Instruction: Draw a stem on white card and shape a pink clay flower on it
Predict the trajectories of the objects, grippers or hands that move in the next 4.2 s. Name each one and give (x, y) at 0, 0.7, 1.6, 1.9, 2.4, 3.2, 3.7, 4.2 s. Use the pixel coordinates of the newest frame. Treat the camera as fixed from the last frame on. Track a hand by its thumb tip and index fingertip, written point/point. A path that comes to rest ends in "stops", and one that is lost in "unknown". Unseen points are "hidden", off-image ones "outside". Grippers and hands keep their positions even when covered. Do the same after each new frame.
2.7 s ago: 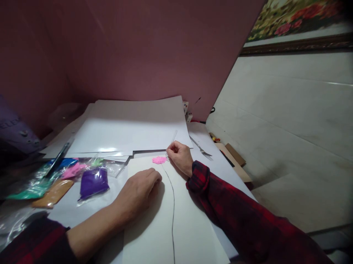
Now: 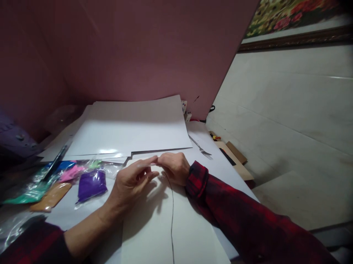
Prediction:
clear plastic fork: (157, 151) (136, 156) (138, 156) stops
left hand: (153, 170)/(155, 160) (144, 151)/(141, 154) (146, 154)/(144, 156) stops
right hand: (159, 169)/(153, 166) (164, 148)/(164, 154) stops

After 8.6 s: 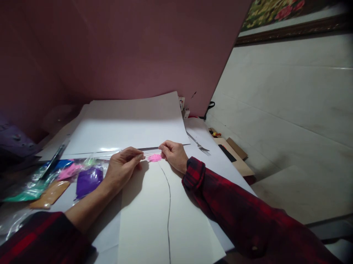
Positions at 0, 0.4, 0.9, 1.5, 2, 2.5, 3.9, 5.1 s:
clear plastic fork: (137, 155) (139, 156) (138, 156) (138, 156) (139, 156) (138, 155) (140, 152) (173, 142)
left hand: (145, 156)/(144, 157) (146, 156)/(146, 157) (144, 157)/(144, 158) (146, 156)/(144, 157) (144, 157)/(144, 158) (144, 156)/(144, 157) (140, 157)/(141, 153) (158, 178)/(160, 185)
right hand: (161, 146)/(160, 152) (161, 147)/(160, 152) (161, 146)/(160, 152) (161, 147)/(161, 152) (161, 146)/(160, 152) (161, 147)/(160, 152) (167, 146)/(162, 145) (166, 149)/(163, 148)

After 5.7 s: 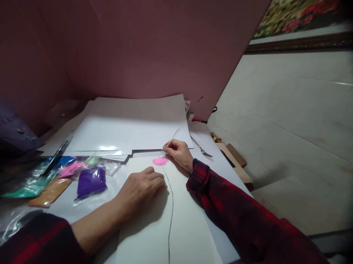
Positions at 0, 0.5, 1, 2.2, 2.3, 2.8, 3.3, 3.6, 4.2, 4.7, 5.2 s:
clear plastic fork: (170, 142) (167, 143) (166, 143) (166, 144) (166, 144) (165, 144) (166, 143) (166, 143) (168, 142) (185, 141) (179, 145)
left hand: (162, 181)/(163, 189) (163, 181)/(163, 190) (162, 181)/(163, 190) (163, 181)/(163, 190) (163, 181)/(163, 191) (162, 181)/(162, 190) (163, 182)/(162, 191) (163, 181)/(162, 190) (162, 181)/(162, 191) (157, 176)/(154, 187) (153, 172)/(143, 185)
right hand: (163, 147)/(165, 149) (159, 150)/(164, 151) (158, 151)/(162, 151) (158, 150)/(162, 150) (157, 150)/(161, 150) (157, 150)/(162, 150) (158, 149)/(162, 150) (158, 150)/(162, 150) (159, 147)/(163, 148) (183, 141)/(182, 146) (178, 145)/(177, 149)

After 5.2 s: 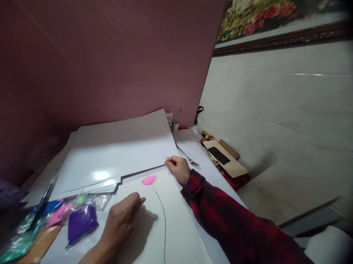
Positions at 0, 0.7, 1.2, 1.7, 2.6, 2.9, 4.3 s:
left hand: (141, 199)/(134, 215) (136, 199)/(141, 204) (137, 197)/(137, 208) (141, 197)/(135, 214) (129, 198)/(138, 199) (135, 193)/(133, 196) (97, 191)/(104, 186)
right hand: (166, 162)/(166, 165) (167, 160)/(166, 159) (170, 156)/(168, 158) (170, 157)/(168, 159) stops

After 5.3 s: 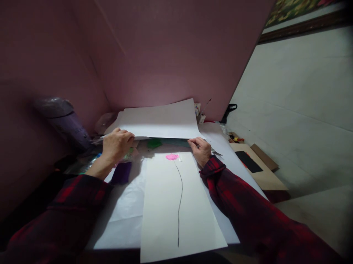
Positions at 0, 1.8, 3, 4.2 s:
bag of blue clay: (107, 155) (107, 155) (102, 156) (154, 160)
left hand: (133, 136)/(132, 140) (106, 151)/(104, 160) (100, 166)/(99, 172) (139, 156)/(137, 162)
right hand: (190, 141)/(188, 143) (195, 149)/(197, 150) (193, 148)/(193, 150) (183, 148)/(181, 148)

